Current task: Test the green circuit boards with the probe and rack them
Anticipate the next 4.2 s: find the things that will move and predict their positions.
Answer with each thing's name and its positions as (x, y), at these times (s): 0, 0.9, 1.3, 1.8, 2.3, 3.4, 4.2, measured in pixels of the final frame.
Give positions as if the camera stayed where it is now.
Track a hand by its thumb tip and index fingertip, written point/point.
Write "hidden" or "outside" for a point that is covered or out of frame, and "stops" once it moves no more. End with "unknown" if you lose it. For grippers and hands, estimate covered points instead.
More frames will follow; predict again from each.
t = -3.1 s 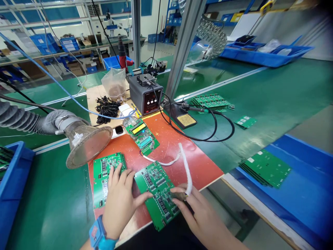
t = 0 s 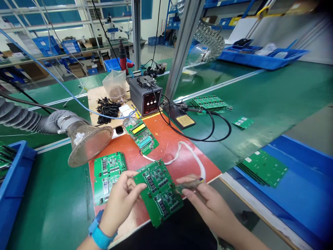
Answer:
test probe with white cable: (189, 185) (161, 165) (159, 166) (159, 166) stops
green circuit board: (158, 192) (112, 180) stops
left hand: (143, 182)/(137, 174) (94, 161)/(93, 155) (95, 162)/(93, 156) (96, 163)/(94, 157) (96, 163)/(94, 158) stops
right hand: (184, 188)/(176, 182) (159, 169)/(156, 168) (157, 169)/(155, 169) stops

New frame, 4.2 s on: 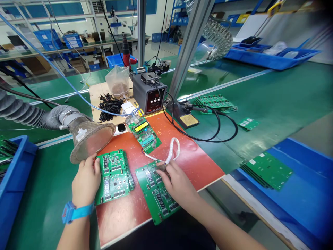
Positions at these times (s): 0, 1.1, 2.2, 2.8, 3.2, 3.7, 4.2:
test probe with white cable: (162, 167) (172, 172) (179, 192) stops
left hand: (98, 159)/(96, 155) (98, 159)/(96, 155) (98, 159)/(97, 156) (98, 159)/(97, 156) (98, 159)/(97, 156) (106, 159)/(104, 151) (148, 189)/(142, 165)
right hand: (160, 170)/(157, 169) (168, 176)/(164, 173) (175, 194)/(171, 190) stops

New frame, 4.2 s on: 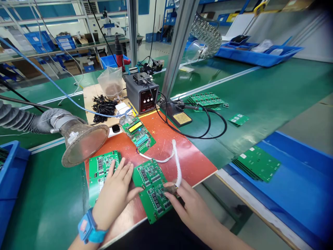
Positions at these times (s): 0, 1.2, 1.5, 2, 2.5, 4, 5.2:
test probe with white cable: (171, 189) (177, 161) (161, 164) (155, 165) (153, 165) (154, 165) (158, 166)
green circuit board: (152, 190) (125, 186) (105, 178) (108, 178) stops
left hand: (142, 189)/(136, 166) (105, 166)/(104, 158) (86, 158)/(84, 153) (90, 158)/(90, 153) (89, 157)/(90, 153) (98, 160)/(95, 151) (98, 160)/(93, 152)
right hand: (169, 192)/(164, 188) (172, 164)/(168, 163) (158, 168)/(155, 168) (153, 168)/(150, 168) (151, 169)/(150, 169) (152, 169)/(150, 168) (156, 170)/(153, 168)

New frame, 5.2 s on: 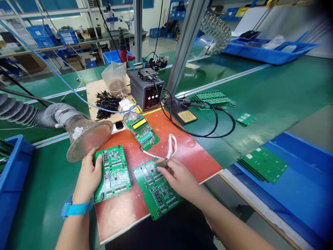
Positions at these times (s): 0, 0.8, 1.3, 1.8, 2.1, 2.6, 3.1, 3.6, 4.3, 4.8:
test probe with white cable: (162, 163) (174, 186) (174, 187) (174, 187) (173, 187) (173, 187) (174, 187) (175, 187) (176, 161) (161, 163)
green circuit board: (156, 187) (156, 187) (156, 187) (156, 187) (156, 187) (156, 187) (156, 187) (156, 187) (123, 178) (111, 174)
left hand: (101, 155)/(97, 147) (101, 155)/(97, 147) (102, 154)/(98, 147) (101, 155)/(98, 147) (101, 155)/(97, 149) (99, 155)/(95, 150) (110, 160)/(107, 149) (148, 183)/(139, 164) (110, 148)/(110, 151) (94, 151)/(94, 150)
right hand: (161, 167)/(157, 165) (172, 188)/(167, 186) (172, 190)/(166, 187) (172, 190)/(167, 187) (172, 190)/(167, 188) (172, 190)/(167, 187) (172, 189)/(167, 187) (173, 191)/(168, 188) (173, 164)/(168, 162) (160, 167)/(157, 166)

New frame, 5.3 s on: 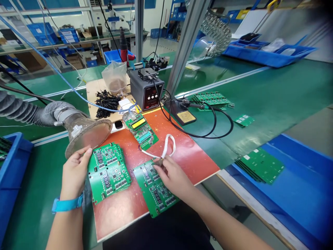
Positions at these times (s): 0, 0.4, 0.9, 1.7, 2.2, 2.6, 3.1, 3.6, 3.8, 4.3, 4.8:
test probe with white cable: (158, 162) (157, 162) (157, 163) (158, 163) (158, 163) (158, 163) (171, 169) (173, 184) stops
right hand: (157, 165)/(154, 164) (155, 166)/(153, 166) (155, 166)/(154, 166) (156, 166)/(154, 165) (156, 166)/(154, 166) (156, 166)/(154, 166) (166, 173)/(162, 170) (171, 188)/(167, 184) stops

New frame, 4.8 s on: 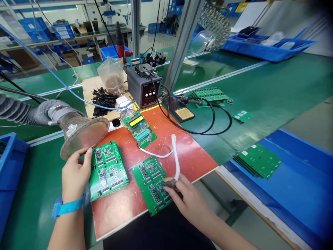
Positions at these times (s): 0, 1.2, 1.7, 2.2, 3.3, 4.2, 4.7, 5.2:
test probe with white cable: (170, 183) (171, 182) (171, 182) (183, 167) (156, 160) stops
green circuit board: (152, 185) (152, 185) (152, 185) (153, 195) (109, 169) (105, 169) stops
left hand: (92, 151)/(90, 150) (99, 180)/(96, 168) (148, 200)/(144, 190) (141, 208)/(131, 203) (95, 184)/(86, 171) (88, 185)/(79, 177) (147, 209)/(151, 203) (148, 199)/(152, 189)
right hand: (168, 186)/(164, 184) (168, 185)/(164, 183) (169, 185)/(164, 183) (177, 169)/(171, 167) (154, 164)/(151, 163) stops

